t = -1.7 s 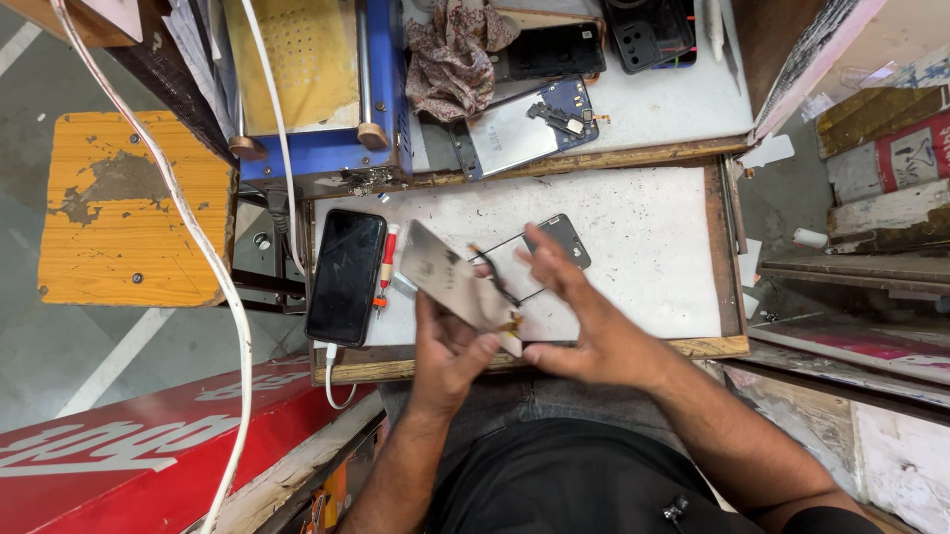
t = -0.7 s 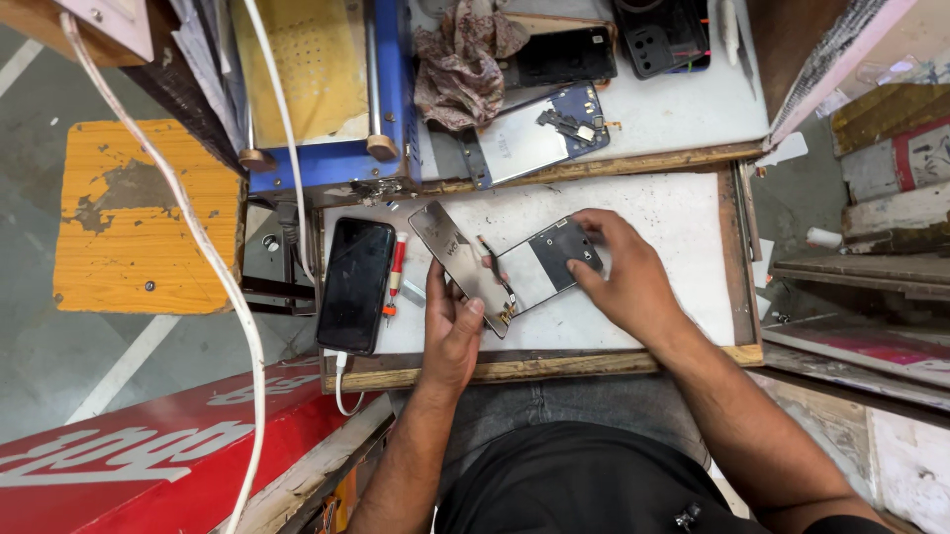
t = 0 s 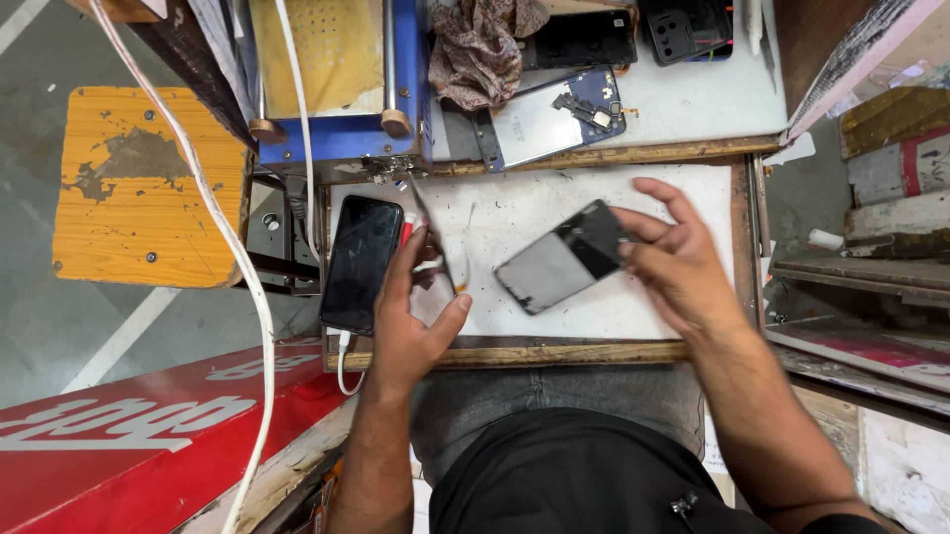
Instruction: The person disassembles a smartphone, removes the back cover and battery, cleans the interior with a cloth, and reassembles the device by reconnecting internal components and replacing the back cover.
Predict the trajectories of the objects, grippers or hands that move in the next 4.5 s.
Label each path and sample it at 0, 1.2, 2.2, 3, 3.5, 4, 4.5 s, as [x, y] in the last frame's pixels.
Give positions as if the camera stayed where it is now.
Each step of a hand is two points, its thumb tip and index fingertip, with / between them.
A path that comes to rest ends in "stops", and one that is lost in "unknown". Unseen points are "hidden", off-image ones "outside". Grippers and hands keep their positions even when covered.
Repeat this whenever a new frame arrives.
cracked phone screen panel: [436, 245] [458, 253] [458, 253] [485, 232] [458, 242] [378, 246] [420, 261]
opened smartphone body with battery and circuit board: [564, 257] [564, 259] [588, 266] [620, 237] [645, 256] [622, 242] [654, 226]
left hand: [465, 302]/[424, 234] [548, 277]/[552, 250] [549, 257]/[539, 213] [494, 283]/[467, 230] [470, 287]/[425, 234] [384, 284]/[359, 233] [429, 298]/[401, 239]
right hand: [621, 245]/[631, 180] [603, 224]/[602, 185] [584, 241]/[575, 201] [648, 204]/[638, 181] [654, 227]/[657, 222] [593, 268]/[630, 209] [696, 197]/[637, 153]

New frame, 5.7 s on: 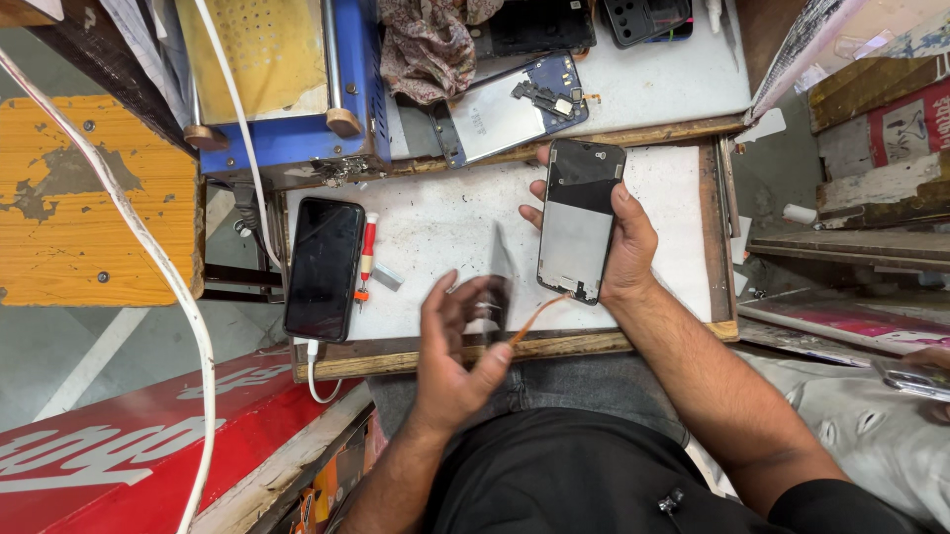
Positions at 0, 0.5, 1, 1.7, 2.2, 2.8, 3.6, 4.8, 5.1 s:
cracked phone screen panel: [496, 289] [456, 248] stops
opened smartphone body with battery and circuit board: [579, 221] [583, 216] [584, 217] [598, 213] [603, 212] [595, 220] [602, 208] stops
crumpled patterned cloth: [430, 44] [430, 44] [430, 44] [430, 44] [430, 44] outside [537, 220] [527, 265] [578, 265]
left hand: [503, 349]/[453, 271] [514, 299]/[504, 257] [585, 310]/[583, 299] [590, 328]/[596, 299] [481, 291]/[460, 246] [452, 31]/outside [556, 290]/[576, 267] [510, 268]/[505, 249] [570, 295]/[568, 246]
right hand: [622, 188]/[567, 148] [629, 175]/[574, 143] [627, 179]/[571, 149] [644, 178]/[592, 141] [645, 183]/[608, 137] [638, 181]/[596, 141] [638, 175]/[604, 136] [661, 165]/[586, 139] [654, 176]/[576, 146]

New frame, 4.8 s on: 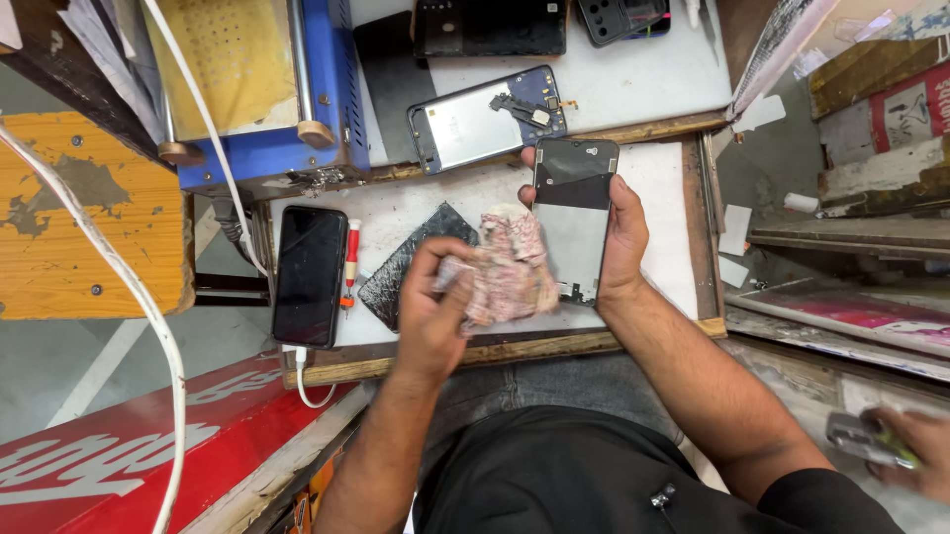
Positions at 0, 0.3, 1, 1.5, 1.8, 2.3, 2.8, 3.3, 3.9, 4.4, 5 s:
cracked phone screen panel: [408, 264] [408, 264] [444, 244] [417, 248] [397, 250] [467, 287] [473, 286] [487, 284] [502, 272] [496, 232] [532, 214]
opened smartphone body with battery and circuit board: [573, 220] [566, 219] [574, 217] [563, 224] [553, 219] [548, 216] [549, 218] [552, 216] [549, 205] [545, 223] [560, 225]
crumpled patterned cloth: [502, 271] [553, 270] [396, 12] stops
left hand: [480, 277]/[476, 258] [543, 301]/[538, 253] [441, 297]/[420, 219] [422, 296]/[375, 246] [430, 305]/[367, 254] [479, 346]/[429, 289] [481, 344]/[435, 289] [484, 341]/[443, 286] [494, 329]/[455, 272] [497, 299]/[447, 257] [538, 273]/[487, 236]
right hand: [620, 174]/[551, 148] [614, 185]/[542, 155] [624, 177]/[564, 143] [596, 194]/[563, 155] [592, 186]/[556, 145] [589, 196]/[555, 140] [588, 199]/[556, 144] [591, 200]/[554, 151] [585, 200]/[555, 159] [583, 207]/[559, 174] [575, 206]/[556, 184]

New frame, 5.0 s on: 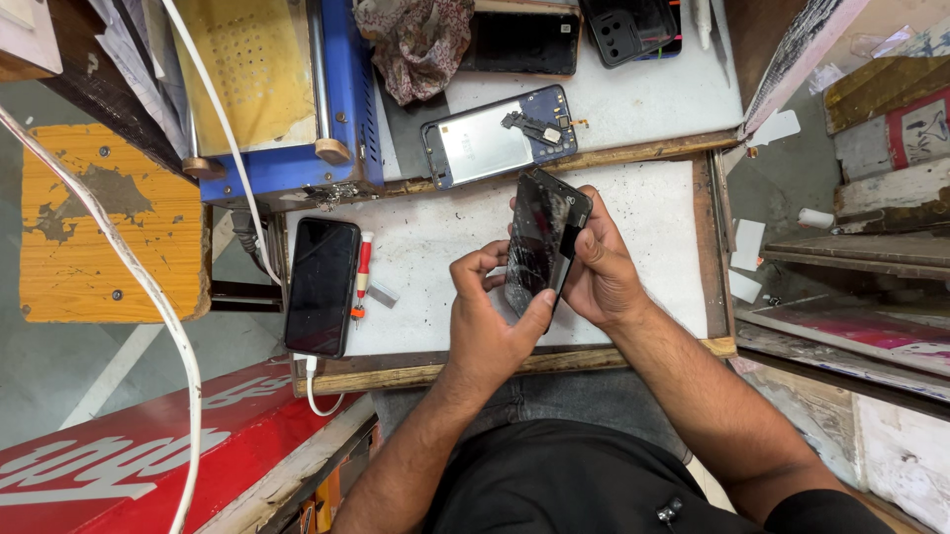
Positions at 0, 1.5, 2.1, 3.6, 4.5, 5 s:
opened smartphone body with battery and circuit board: [568, 249] [554, 247] [485, 253] [503, 268] [466, 263] [372, 273]
left hand: [546, 295]/[496, 258] [568, 303]/[543, 245] [460, 281]/[461, 238] [504, 290]/[475, 241] [436, 284]/[436, 251] [349, 296]/[347, 266]
right hand: [583, 232]/[565, 208] [582, 237]/[558, 206] [561, 217]/[546, 176] [520, 249]/[507, 234] [586, 206]/[580, 178] [533, 382]/[511, 339]

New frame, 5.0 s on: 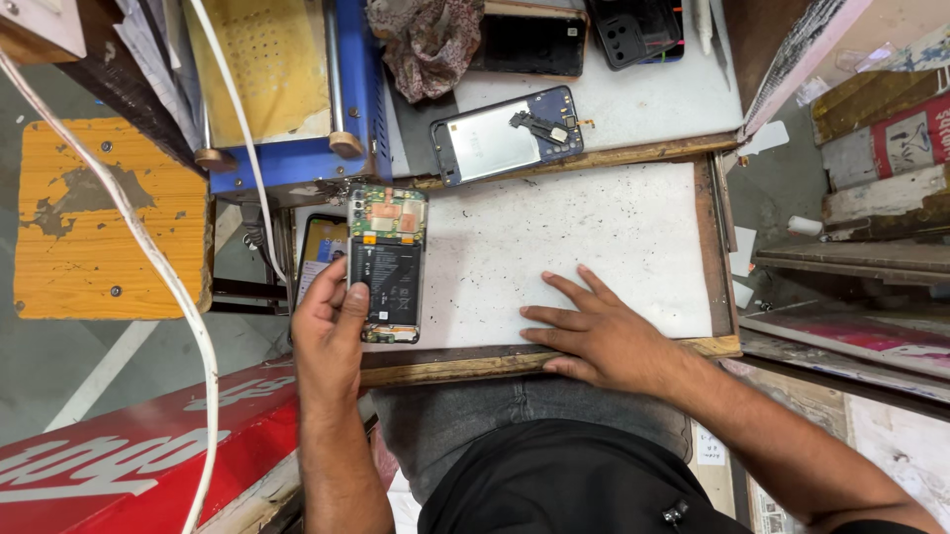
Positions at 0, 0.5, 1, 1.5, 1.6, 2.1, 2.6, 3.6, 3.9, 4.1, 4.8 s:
opened smartphone body with battery and circuit board: [386, 264] [496, 272] stops
small black speaker module: [539, 128] [539, 128] [539, 128] [539, 128] [546, 131] [519, 98] [512, 227] [474, 325] stops
left hand: [364, 285]/[361, 257] [470, 282]/[469, 253] [473, 264]/[457, 265] [527, 135]/[530, 109] [528, 129]/[527, 112] [506, 107]/[513, 79] [462, 226]/[459, 212] [465, 311]/[454, 290] [472, 316]/[452, 294] [490, 334]/[456, 302] [490, 338]/[465, 316]
right hand: [544, 374]/[522, 332] [544, 383]/[538, 338] [551, 342]/[548, 329] [599, 154]/[586, 137] [599, 153]/[585, 138] [593, 155]/[581, 140] [537, 230]/[530, 224] [511, 267]/[518, 266] [508, 273]/[508, 265] stops

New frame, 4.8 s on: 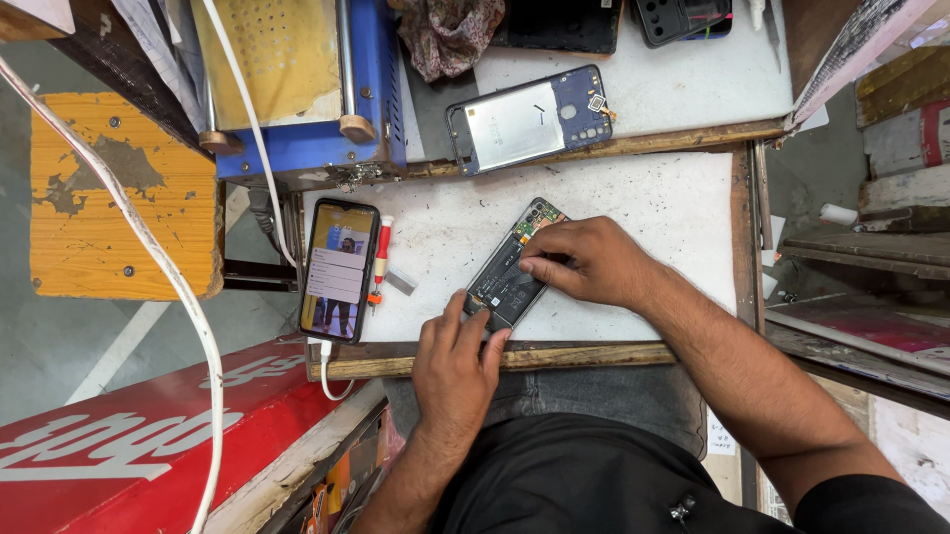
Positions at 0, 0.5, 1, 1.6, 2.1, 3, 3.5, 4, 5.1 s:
opened smartphone body with battery and circuit board: [514, 268] [514, 268] [520, 266] [541, 238] stops
small black speaker module: [488, 316] [492, 321] [528, 299] stops
small fingerprint sensor with flex cable: [600, 105] [600, 105] [600, 105] [600, 105] [600, 105] [600, 105] [600, 105] [607, 116] [581, 179]
left hand: [507, 337]/[481, 312] [500, 355]/[485, 323] [516, 345]/[488, 285] [514, 309]/[490, 274] [391, 291]/[382, 269] [526, 301]/[529, 282] [538, 160]/[538, 136] [607, 124]/[602, 106] [578, 174]/[580, 162]
right hand: [525, 270]/[527, 260] [524, 272]/[527, 264] [554, 226]/[555, 225] [579, 205]/[577, 209] [621, 169]/[602, 193] [664, 143]/[671, 115] [661, 148]/[678, 113] [656, 142]/[664, 118] [584, 187]/[583, 171]

